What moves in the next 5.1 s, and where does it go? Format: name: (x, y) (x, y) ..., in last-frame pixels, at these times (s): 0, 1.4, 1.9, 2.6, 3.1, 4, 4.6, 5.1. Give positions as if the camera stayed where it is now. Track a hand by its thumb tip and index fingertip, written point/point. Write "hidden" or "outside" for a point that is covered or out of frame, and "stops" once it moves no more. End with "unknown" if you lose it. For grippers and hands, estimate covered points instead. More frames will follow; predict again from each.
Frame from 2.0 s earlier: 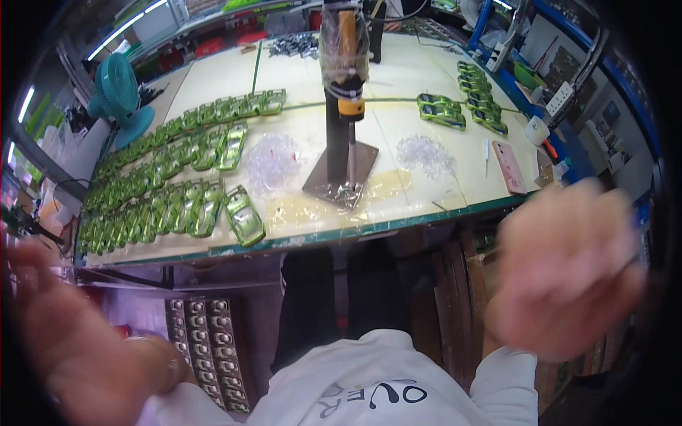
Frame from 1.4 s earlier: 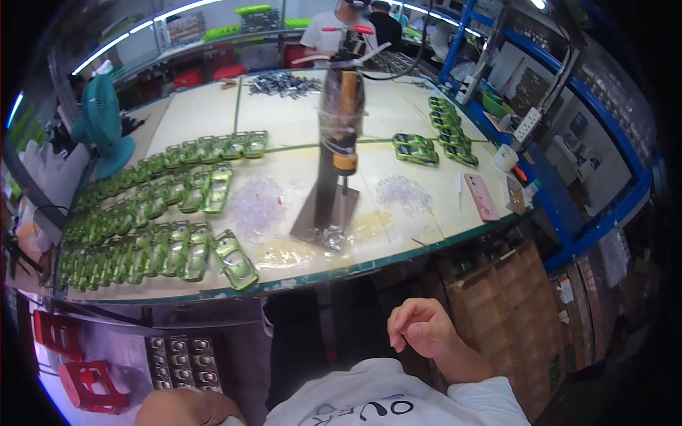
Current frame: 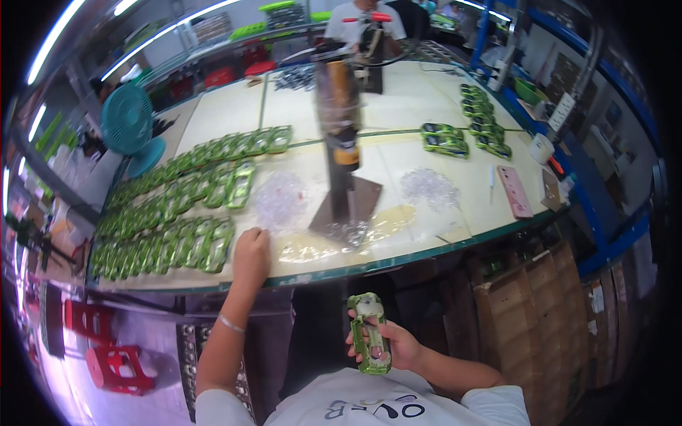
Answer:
green toy car body shell: (370, 332) (404, 322) (424, 293) (423, 299) (422, 302) (405, 306) (383, 334) (366, 337)
left hand: (264, 243)/(265, 237) (248, 262)/(245, 260) (281, 278)/(281, 278) (391, 322)/(397, 306) (397, 324)/(402, 306) (378, 318)/(376, 303) (346, 319)/(360, 318) (338, 321)/(347, 322)
right hand: (381, 326)/(350, 316) (400, 321)/(377, 309) (404, 324)/(416, 277) (406, 324)/(420, 281) (406, 325)/(421, 284) (393, 330)/(403, 289) (458, 212)/(461, 210) (447, 206)/(449, 205)

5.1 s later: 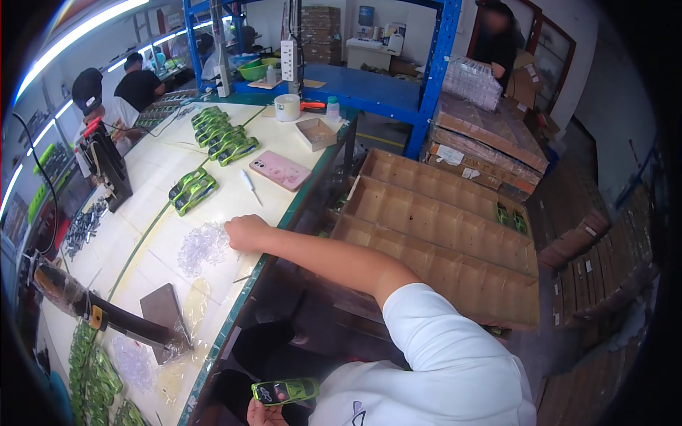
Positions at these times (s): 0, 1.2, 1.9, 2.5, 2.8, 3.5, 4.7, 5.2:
green toy car body shell: (286, 391) (275, 373) (281, 366) (278, 366) (270, 380) (279, 369) (265, 364) (270, 382)
left hand: (255, 401)/(262, 394) (259, 382)/(265, 371) (273, 371)/(274, 357) (272, 374)/(273, 363) (263, 389)/(264, 378) (274, 379)/(275, 367) (253, 376)/(255, 358) (270, 399)/(244, 367)
right hand: (234, 240)/(238, 237) (267, 333)/(262, 337) (280, 348)/(270, 350) (279, 345)/(270, 347) (282, 345)/(268, 346) (278, 352)/(269, 352) (296, 383)/(253, 373) (303, 394)/(253, 374)

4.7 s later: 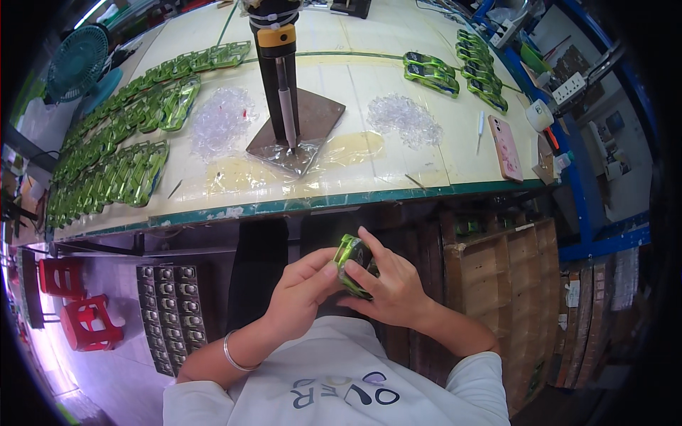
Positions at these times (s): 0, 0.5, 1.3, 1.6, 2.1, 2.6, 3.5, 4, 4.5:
green toy car body shell: (355, 265) (348, 289) (341, 202) (342, 200) (345, 203) (349, 201) (344, 193) (349, 189) (351, 188)
left hand: (335, 265)/(352, 250) (332, 305)/(338, 249) (300, 219)/(304, 153) (300, 216)/(305, 152) (304, 218)/(308, 157) (310, 215)/(307, 159) (311, 266)/(275, 161) (316, 274)/(274, 163) (314, 278)/(277, 165)
right hand: (344, 303)/(341, 264) (346, 323)/(348, 268) (359, 161)/(301, 160) (362, 159)/(304, 158) (365, 163)/(304, 165) (383, 164)/(311, 172) (363, 161)/(307, 174) (363, 158)/(306, 171) (366, 155)/(303, 170)

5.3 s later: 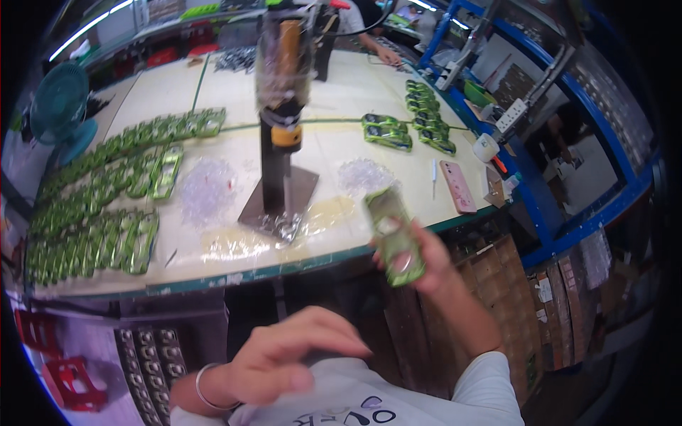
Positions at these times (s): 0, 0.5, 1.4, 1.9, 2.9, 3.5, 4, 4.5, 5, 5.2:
green toy car body shell: (393, 236) (400, 155) (379, 90) stops
green toy car body shell: (143, 242) (143, 242) (143, 242) (131, 238) (308, 350) (348, 341) (357, 325) (361, 321) (364, 315) (361, 309)
left hand: (304, 383)/(354, 354) outside outside (156, 258)/(139, 234) (175, 259)/(172, 238) (178, 219)/(176, 217) (170, 247)/(168, 245) (185, 253)/(185, 250) (288, 307)/(293, 301) (313, 319)/(317, 312)
right hand: (410, 216)/(383, 215) (404, 168)/(401, 146) (399, 167)/(395, 151) (380, 308)/(374, 296) (287, 336)/(282, 343) (331, 336)/(322, 339) (347, 318)/(328, 316) (362, 308)/(338, 308) (359, 337)/(340, 299) (351, 342)/(346, 295)

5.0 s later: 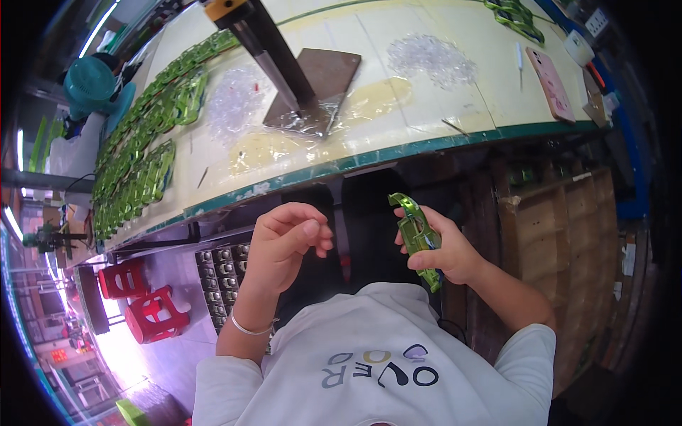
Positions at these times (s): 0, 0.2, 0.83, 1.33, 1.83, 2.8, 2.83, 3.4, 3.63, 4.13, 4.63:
green toy car body shell: (417, 241) (414, 232) (408, 233) (407, 237) (406, 238) (407, 237) (407, 238) (407, 239) (412, 231) (391, 247) (366, 258)
left hand: (316, 222)/(324, 214) (346, 240)/(353, 230) (371, 256)/(376, 229) (379, 259)/(387, 237) (378, 262)/(389, 241) (384, 260)/(383, 234) (385, 259)/(383, 234) (379, 263)/(394, 238) (394, 263)/(399, 226) (357, 220)/(374, 207) (343, 230)/(359, 220)
right hand: (409, 269)/(399, 212) (399, 273)/(404, 209) (401, 264)/(412, 205) (402, 262)/(412, 207) (401, 262)/(411, 209) (403, 261)/(411, 208) (403, 261)/(412, 208) (403, 264)/(411, 209) (402, 262)/(415, 207) (404, 236)/(413, 194) (442, 75)/(444, 75)

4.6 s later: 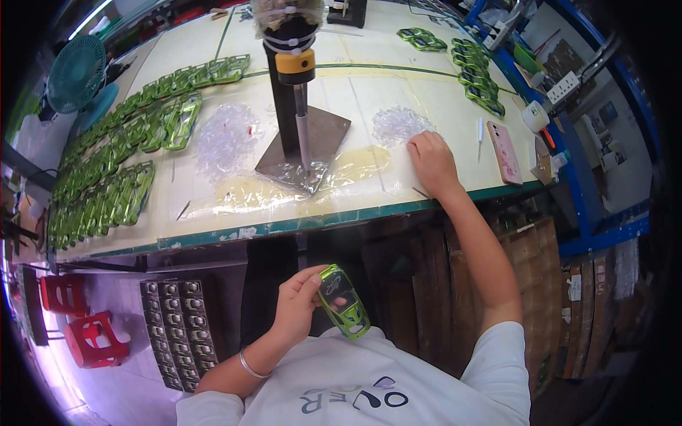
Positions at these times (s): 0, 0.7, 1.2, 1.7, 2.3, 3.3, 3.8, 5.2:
green toy car body shell: (342, 301) (345, 302) (352, 294) (363, 293) (366, 295) (371, 300) (382, 284) (370, 296)
left hand: (318, 276)/(331, 268) (322, 277)/(335, 267) (333, 269)/(346, 258) (353, 281)/(363, 264) (357, 288)/(364, 267) (358, 299)/(368, 279) (379, 287)/(385, 264) (368, 275)/(369, 251)
right hand: (413, 144)/(414, 144) (420, 141)/(416, 134) (400, 244)/(394, 242) (396, 260)/(386, 251) (382, 278)/(378, 267) (387, 281)/(381, 274) (400, 266)/(396, 258) (360, 303)/(381, 248)

